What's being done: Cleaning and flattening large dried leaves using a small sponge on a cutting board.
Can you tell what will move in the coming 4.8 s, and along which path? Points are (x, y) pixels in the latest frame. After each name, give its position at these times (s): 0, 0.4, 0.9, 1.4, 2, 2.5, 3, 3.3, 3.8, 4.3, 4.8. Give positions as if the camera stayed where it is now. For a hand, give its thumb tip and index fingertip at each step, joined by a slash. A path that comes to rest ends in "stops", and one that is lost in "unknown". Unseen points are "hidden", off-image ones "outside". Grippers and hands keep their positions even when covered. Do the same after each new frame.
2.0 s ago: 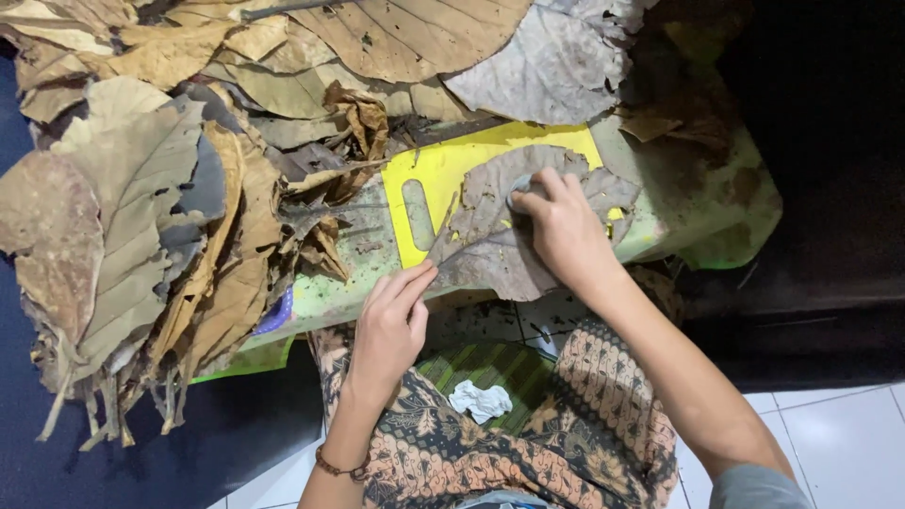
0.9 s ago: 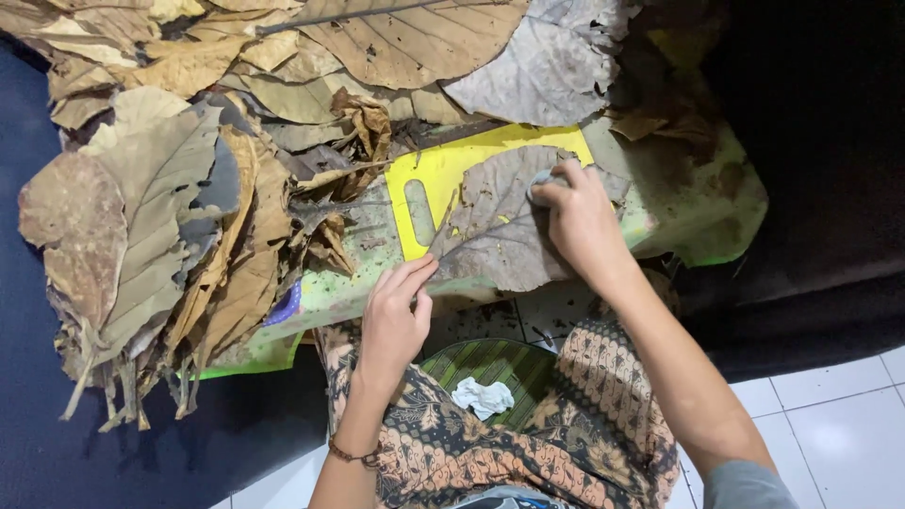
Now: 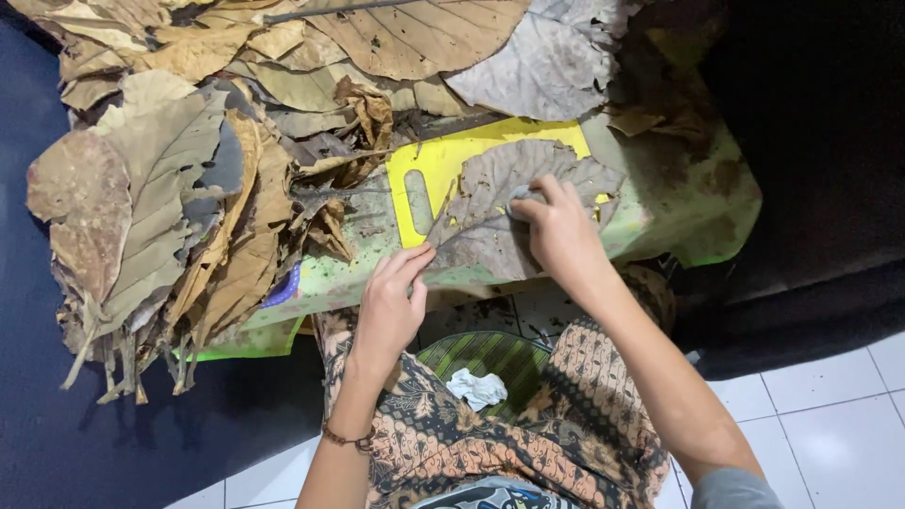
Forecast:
small grey-blue sponge: (522, 201) (548, 165) (513, 215) (584, 168) (622, 177) (609, 186) (569, 169) (568, 171) (570, 168) (571, 168) (574, 176)
tattered grey and tan dried leaf: (519, 211) (518, 205) (520, 204) (516, 206) (509, 209) (492, 187) (218, 262) outside (72, 233) (167, 188) (182, 182)
left hand: (416, 276)/(436, 252) (418, 273)/(439, 250) (418, 272)/(438, 249) (419, 268)/(437, 246) (416, 257)/(413, 231) (409, 231)/(422, 214) (226, 178)/(247, 166) outside (115, 328)/(96, 282) (183, 235)/(183, 187) (187, 229)/(190, 206)
right hand: (537, 214)/(512, 208) (563, 179)/(540, 170) (530, 226)/(503, 225) (596, 186)/(573, 174) (626, 207)/(606, 180) (617, 218)/(594, 187) (579, 188)/(560, 160) (581, 194)/(560, 171) (584, 197)/(563, 165) (577, 188)/(561, 164) (580, 199)/(564, 174)

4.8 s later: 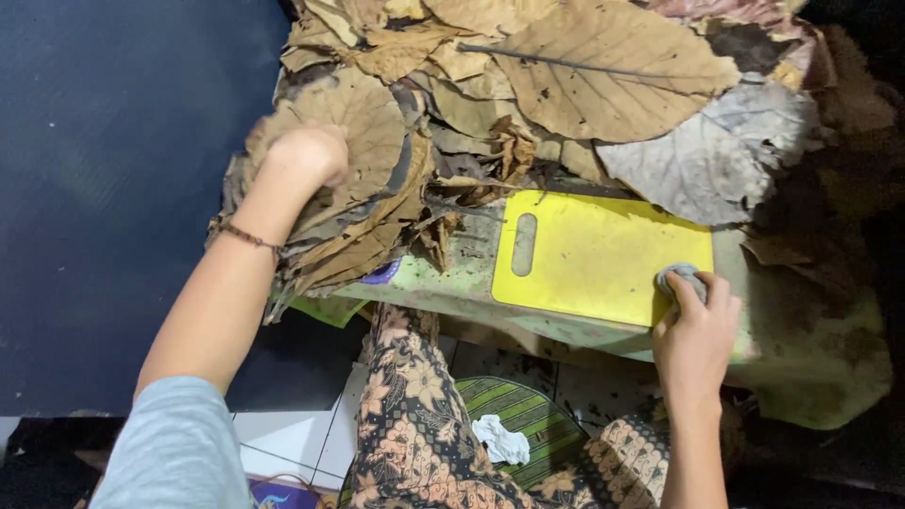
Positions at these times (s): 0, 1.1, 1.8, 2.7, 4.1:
small grey-blue sponge: (679, 281) (692, 292) (694, 298) (697, 308) (580, 295)
brown oval dried leaf: hidden hidden (697, 197) (628, 260) (622, 254)
right hand: (675, 305)/(669, 275) (682, 305)/(677, 289) (698, 320)/(686, 294) (697, 337)/(694, 298) (594, 327)/(569, 303)

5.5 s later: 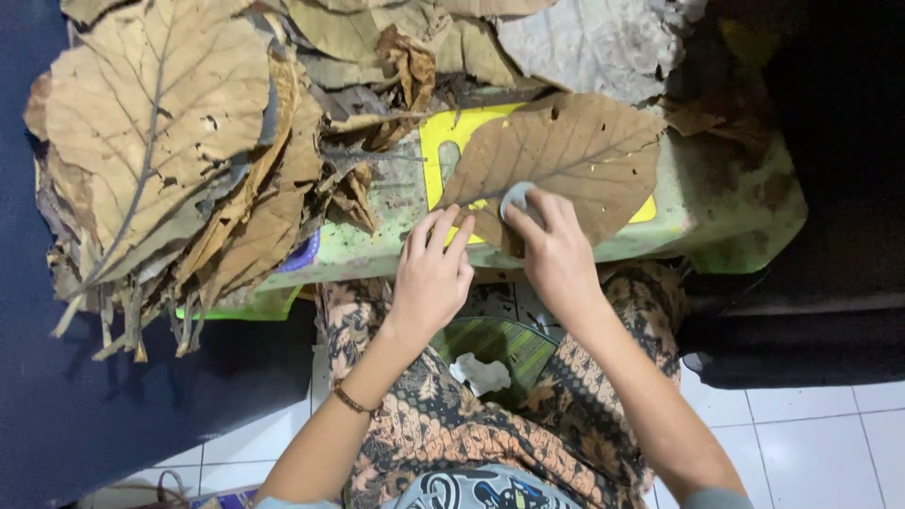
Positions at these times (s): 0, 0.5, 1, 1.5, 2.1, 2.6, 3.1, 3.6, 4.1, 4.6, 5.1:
small grey-blue sponge: (519, 201) (599, 233) (505, 199) (560, 195) (502, 192) (568, 185) (584, 178) (585, 215) (558, 199) (617, 176) (566, 189)
brown oval dried leaf: (554, 170) (555, 180) (557, 172) (558, 176) (557, 173) (556, 177) (554, 178) (556, 185) (545, 197) stops
left hand: (458, 253)/(470, 219) (461, 255)/(473, 221) (455, 252)/(476, 221) (460, 253)/(478, 224) (460, 254)/(478, 226) (461, 253)/(479, 225) (462, 254)/(479, 225) (458, 262)/(476, 231) (454, 269)/(469, 239) stops
right hand: (529, 224)/(505, 212) (606, 252)/(585, 232) (512, 220)/(495, 203) (576, 220)/(551, 205) (512, 217)/(487, 206) (582, 208)/(558, 197) (599, 195)/(574, 188) (594, 237)/(573, 222) (568, 218)/(544, 210) (627, 198)/(606, 189) (577, 213)/(552, 202)

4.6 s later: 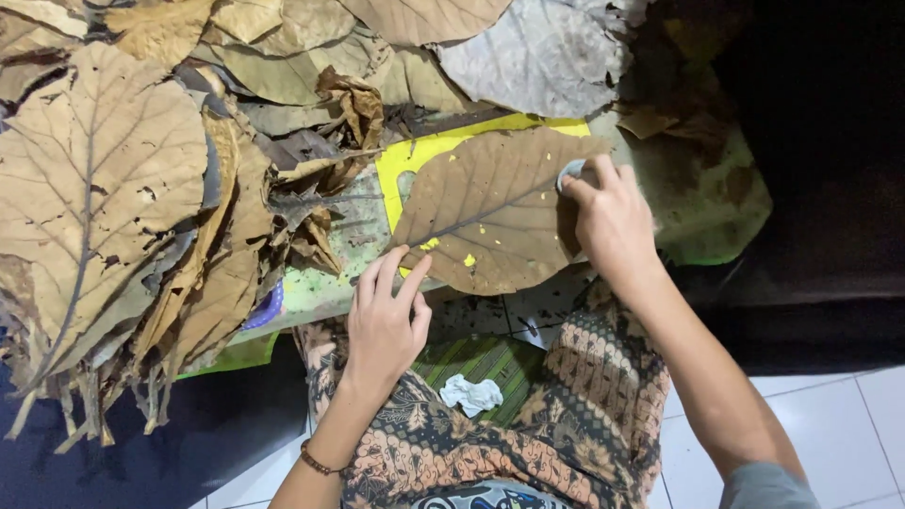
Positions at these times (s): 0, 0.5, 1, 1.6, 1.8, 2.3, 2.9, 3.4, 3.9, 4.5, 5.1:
small grey-blue sponge: (573, 177) (519, 200) (572, 162) (476, 238) (509, 220) (601, 179) (513, 207) (595, 153) (487, 229) (587, 163) (495, 216)
brown oval dried leaf: (501, 208) (499, 212) (494, 208) (496, 208) (501, 206) (497, 212) (501, 209) (500, 212) (500, 207) (501, 209) (516, 218)
right hand: (586, 198)/(564, 192) (534, 223)/(506, 216) (584, 178)/(560, 175) (484, 262)/(465, 248) (521, 247)/(499, 233) (610, 200)/(587, 196) (523, 234)/(503, 226) (604, 171)/(580, 167) (502, 254)/(473, 244) (595, 178)/(572, 174) (513, 237)/(485, 233)

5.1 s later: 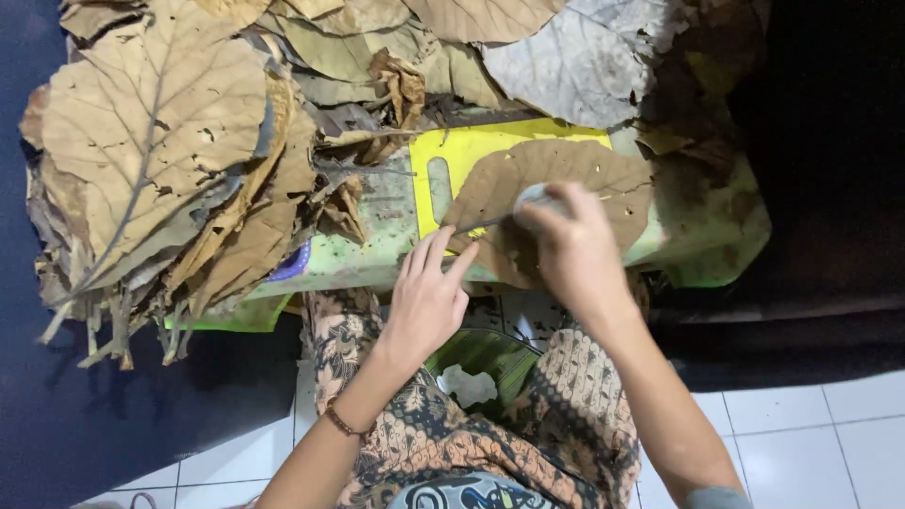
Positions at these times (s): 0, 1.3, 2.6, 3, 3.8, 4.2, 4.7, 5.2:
small grey-blue sponge: (533, 202) (461, 209) (485, 174) (486, 157) (492, 176) (493, 161) (503, 201) (510, 166)
right hand: (546, 224)/(521, 217) (480, 230)/(451, 219) (496, 187)/(478, 186) (497, 174)/(475, 167) (509, 190)/(489, 191) (502, 172)/(486, 170) (511, 229)/(492, 211) (519, 184)/(507, 175)

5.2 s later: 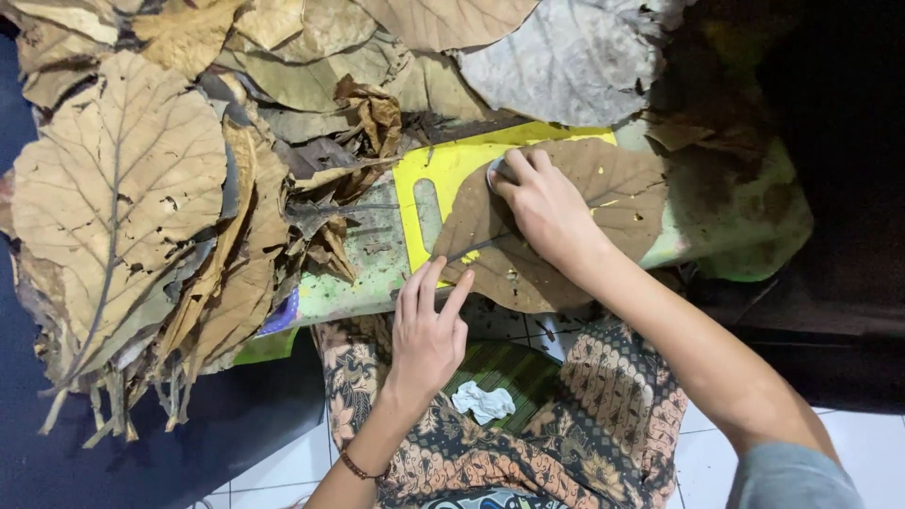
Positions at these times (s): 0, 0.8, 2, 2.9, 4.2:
small grey-blue sponge: (499, 173) (504, 201) (542, 167) (576, 178) (577, 184)
brown oval dried leaf: (550, 222) (546, 235) (536, 236) (535, 236) (528, 235)
left hand: (451, 310)/(474, 273) (454, 327)/(466, 287) (433, 308)/(443, 272) stops
right hand: (512, 191)/(497, 182) (522, 224)/(495, 212) (561, 186)/(531, 175) (587, 199)/(566, 186) (578, 202)/(570, 188)

